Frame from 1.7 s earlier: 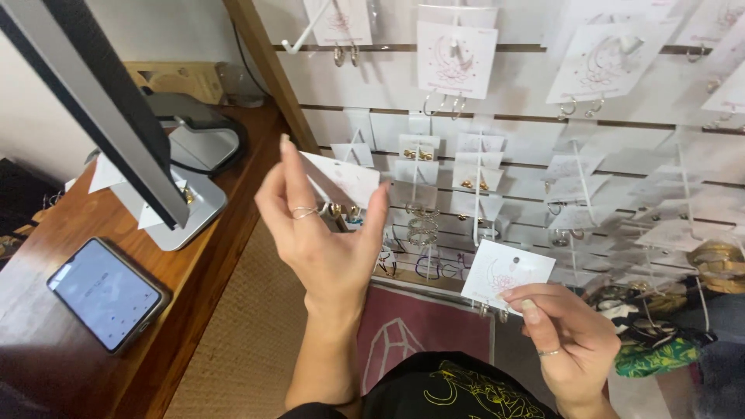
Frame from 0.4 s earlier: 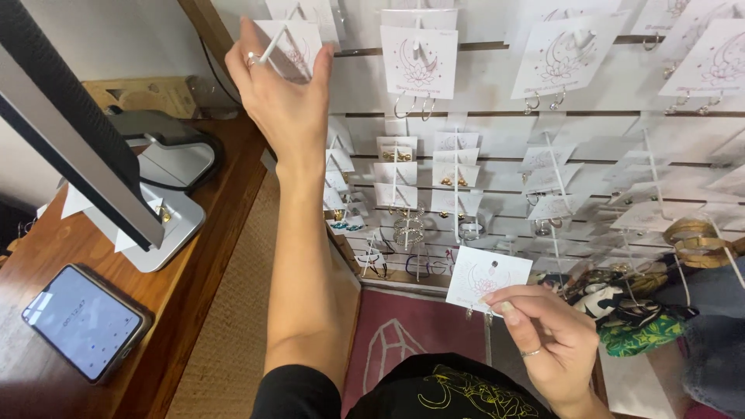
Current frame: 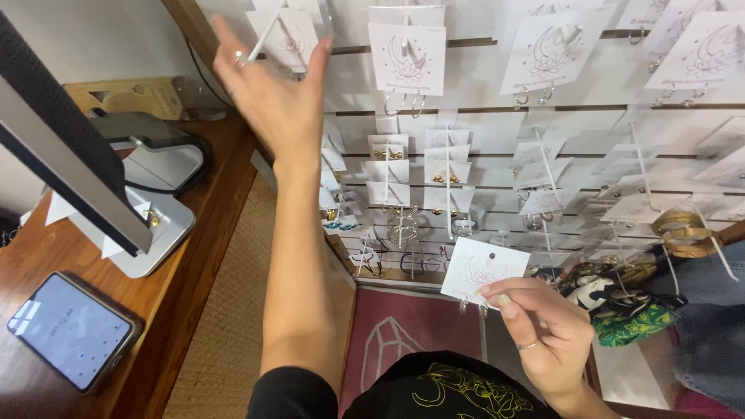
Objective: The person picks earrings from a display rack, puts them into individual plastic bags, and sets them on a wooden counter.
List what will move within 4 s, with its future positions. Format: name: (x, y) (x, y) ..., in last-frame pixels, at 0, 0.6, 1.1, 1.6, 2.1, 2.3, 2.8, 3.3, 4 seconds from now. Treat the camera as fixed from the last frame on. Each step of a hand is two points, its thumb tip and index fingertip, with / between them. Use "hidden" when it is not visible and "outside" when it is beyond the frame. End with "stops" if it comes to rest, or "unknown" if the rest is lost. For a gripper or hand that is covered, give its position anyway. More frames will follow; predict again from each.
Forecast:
white card with beaded hoop earrings: (484, 272) (477, 267) (486, 267) (480, 271) (478, 272) (479, 271) (455, 275) (447, 262) (453, 270)
left hand: (325, 39)/(214, 21) (461, 325)/(470, 274) (470, 323)/(464, 289) (463, 308)/(456, 316) (459, 309)/(449, 322) (446, 292)/(454, 329) (442, 279)/(449, 270) (435, 263)/(441, 258) (441, 271)/(443, 265)
right hand: (505, 300)/(492, 303) (513, 295)/(494, 297) (525, 297)/(506, 299) (518, 304)/(503, 304) (516, 305)/(498, 304) (514, 301)/(497, 305) (494, 317)/(478, 307) (460, 306)/(452, 272) (468, 309)/(462, 287)

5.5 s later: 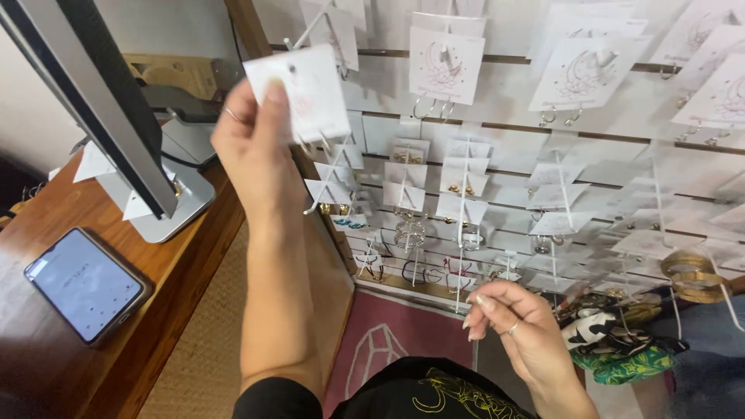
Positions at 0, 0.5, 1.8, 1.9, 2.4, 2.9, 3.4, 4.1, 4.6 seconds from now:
white card with beaded hoop earrings: (298, 94) (295, 65) (327, 32) (325, 35) (312, 53) stops
left hand: (278, 90)/(279, 75) (276, 54)/(280, 43) (309, 31)/(303, 21) (305, 34)/(303, 29) (293, 48)/(293, 37) (295, 56)/(288, 43) (297, 104)/(313, 101) (358, 140)/(358, 126) (397, 158)/(396, 138)
right hand: (484, 302)/(471, 300) (478, 310)/(469, 309) (477, 315)/(470, 314) (480, 315)/(472, 314) (469, 313)/(459, 313) (475, 316)/(467, 316) (476, 315)/(468, 316) (475, 313)/(466, 315) (481, 317)/(473, 319)

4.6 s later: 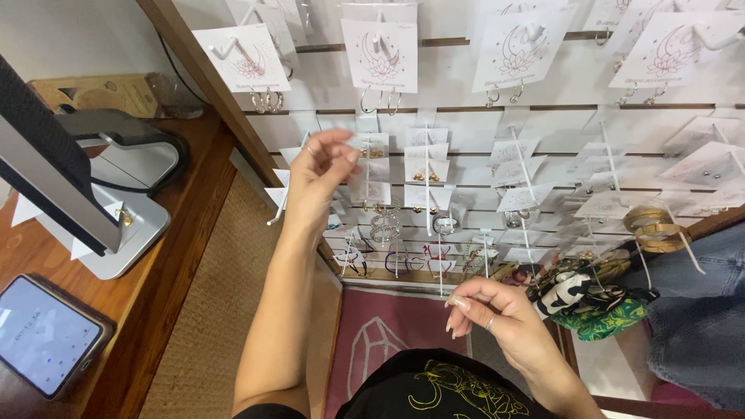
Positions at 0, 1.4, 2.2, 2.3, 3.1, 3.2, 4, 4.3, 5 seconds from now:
white card with large thin hoop earrings: (381, 56) (379, 61) (384, 122) (422, 221) (474, 245) (475, 245) (475, 249) (478, 251) (474, 259)
left hand: (354, 156)/(350, 136) (363, 63)/(360, 40) (367, 128)/(351, 87) (402, 220)/(395, 189) (463, 312)/(455, 247) (469, 314)/(457, 253) (469, 297)/(454, 262) (451, 301)/(459, 274) (461, 310)/(442, 271)
right hand: (459, 303)/(452, 307) (444, 278)/(435, 273) (454, 261)/(442, 247) (488, 255)/(466, 237) (498, 254)/(499, 243) (499, 254)/(499, 243) (499, 259)/(502, 249) (501, 259)/(503, 247) (498, 268)/(500, 255)

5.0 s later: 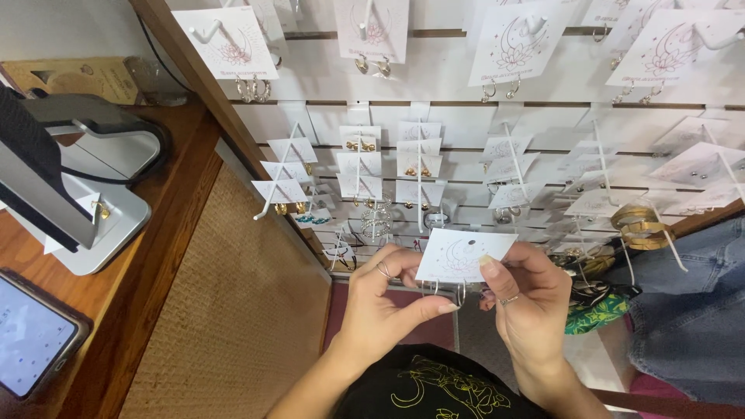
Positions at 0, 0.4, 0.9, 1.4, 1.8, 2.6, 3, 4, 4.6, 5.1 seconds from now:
white card with large thin hoop earrings: (464, 255) (455, 253) (450, 241) (458, 234) (424, 254) (409, 254) (411, 255) (419, 264) (414, 269) (424, 271)
left hand: (450, 306)/(432, 267) (424, 280)/(426, 255) (424, 258)/(425, 254) (439, 257)/(406, 208) (462, 289)/(400, 203) (412, 295)/(426, 190) (418, 298)/(427, 191) (418, 310)/(438, 200) (412, 316)/(439, 205) (445, 316)/(437, 203)
right hand: (488, 264)/(491, 251) (478, 257)/(477, 250) (448, 283)/(453, 241) (483, 251)/(481, 246) (454, 296)/(444, 273) (455, 320)/(461, 287) (449, 298)/(449, 286) (464, 274)/(459, 272) (464, 280)/(463, 280) (491, 283)/(484, 277)

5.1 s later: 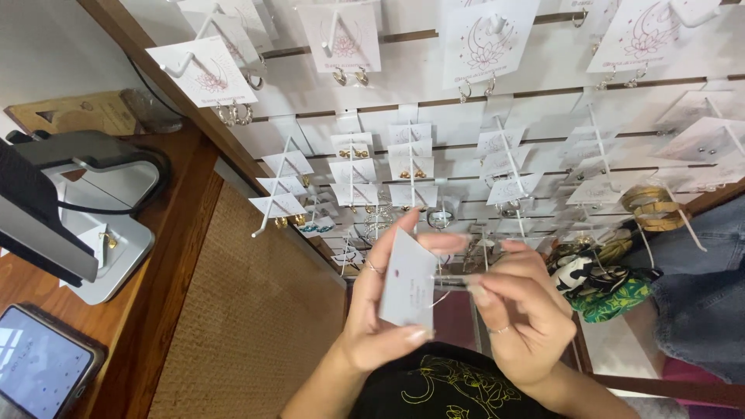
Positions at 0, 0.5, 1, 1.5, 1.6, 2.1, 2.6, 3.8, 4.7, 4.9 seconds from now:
white card with large thin hoop earrings: (409, 282) (411, 266) (440, 253) (436, 246) (435, 246) (421, 242) (407, 245) (339, 83) (341, 67) (342, 65)
left hand: (426, 329)/(414, 213) (447, 305)/(403, 209) (434, 279)/(405, 232) (403, 263)/(403, 245) (397, 261)/(402, 244) (395, 267)/(383, 244) (382, 248)/(381, 237) (312, 72)/(289, 35) (321, 68)/(306, 53) (322, 63)/(308, 48)
right hand: (480, 288)/(474, 282) (440, 341)/(432, 290) (473, 272)/(463, 257) (466, 266)/(462, 248) (465, 265)/(459, 245) (453, 256)/(440, 243) (446, 264)/(440, 235) (476, 284)/(458, 285) (470, 288)/(451, 297) (468, 290)/(450, 300)

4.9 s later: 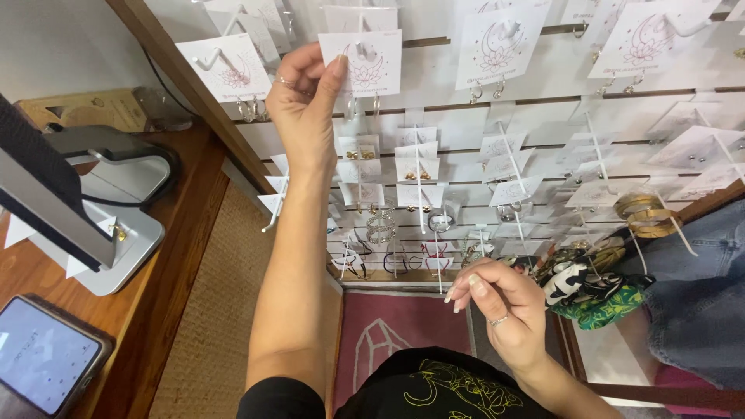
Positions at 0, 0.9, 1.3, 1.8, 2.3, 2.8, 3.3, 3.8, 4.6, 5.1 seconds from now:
left hand: (342, 61)/(328, 47) (347, 156)/(328, 132) (315, 170)/(318, 152) (325, 185)/(319, 182) (450, 233)/(457, 213) (544, 331)/(566, 309) (465, 317)/(475, 283) (421, 305)/(441, 282) (393, 290)/(416, 268) (425, 275)/(436, 262)
right hand: (476, 281)/(458, 292) (477, 278)/(460, 286) (503, 273)/(487, 280) (514, 272)/(502, 307) (521, 265)/(483, 221) (637, 245)/(622, 232) outside outside outside outside

